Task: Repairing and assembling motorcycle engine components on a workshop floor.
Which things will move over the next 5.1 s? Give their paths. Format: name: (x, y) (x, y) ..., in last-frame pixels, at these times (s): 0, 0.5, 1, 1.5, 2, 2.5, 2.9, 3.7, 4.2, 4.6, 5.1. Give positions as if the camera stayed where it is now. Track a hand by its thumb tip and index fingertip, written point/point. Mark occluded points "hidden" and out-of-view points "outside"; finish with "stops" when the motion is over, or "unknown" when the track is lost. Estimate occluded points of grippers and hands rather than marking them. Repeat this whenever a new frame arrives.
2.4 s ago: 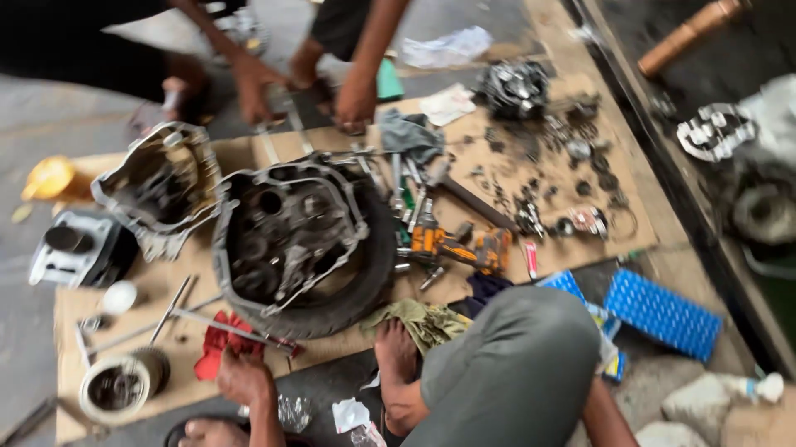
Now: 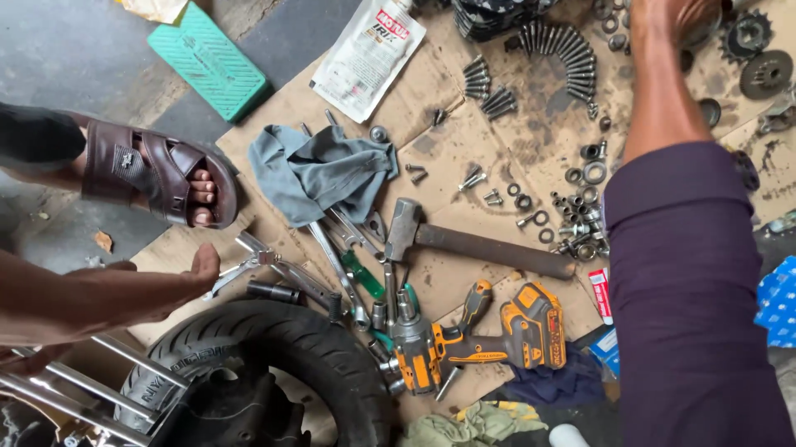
metal shaft with gear: hidden (764, 239) outside outside outside outside outside hidden hidden outside outside

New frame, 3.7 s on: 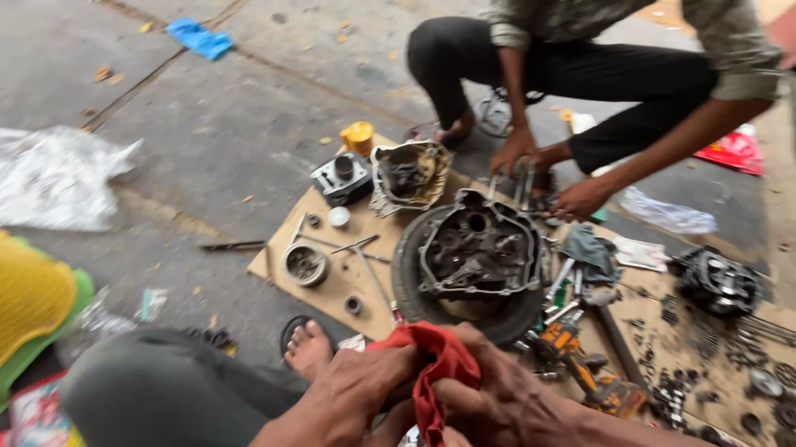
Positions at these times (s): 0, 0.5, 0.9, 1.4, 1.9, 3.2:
metal shaft with gear: hidden hidden (468, 405) (403, 391) (455, 385) (406, 302)
red rag: (438, 366) (460, 382) (476, 353) (442, 354) (454, 373) (493, 324)
left hand: (409, 406)/(414, 377) (440, 408)/(442, 389) (443, 440)/(447, 415) (426, 400)/(422, 389) (451, 419)/(440, 399) (381, 301)/(415, 298)
right hand: (435, 430)/(419, 377) (464, 347)/(459, 358) (482, 326)/(467, 328) (484, 336)/(468, 349) (443, 334)/(425, 332) (497, 287)/(494, 309)

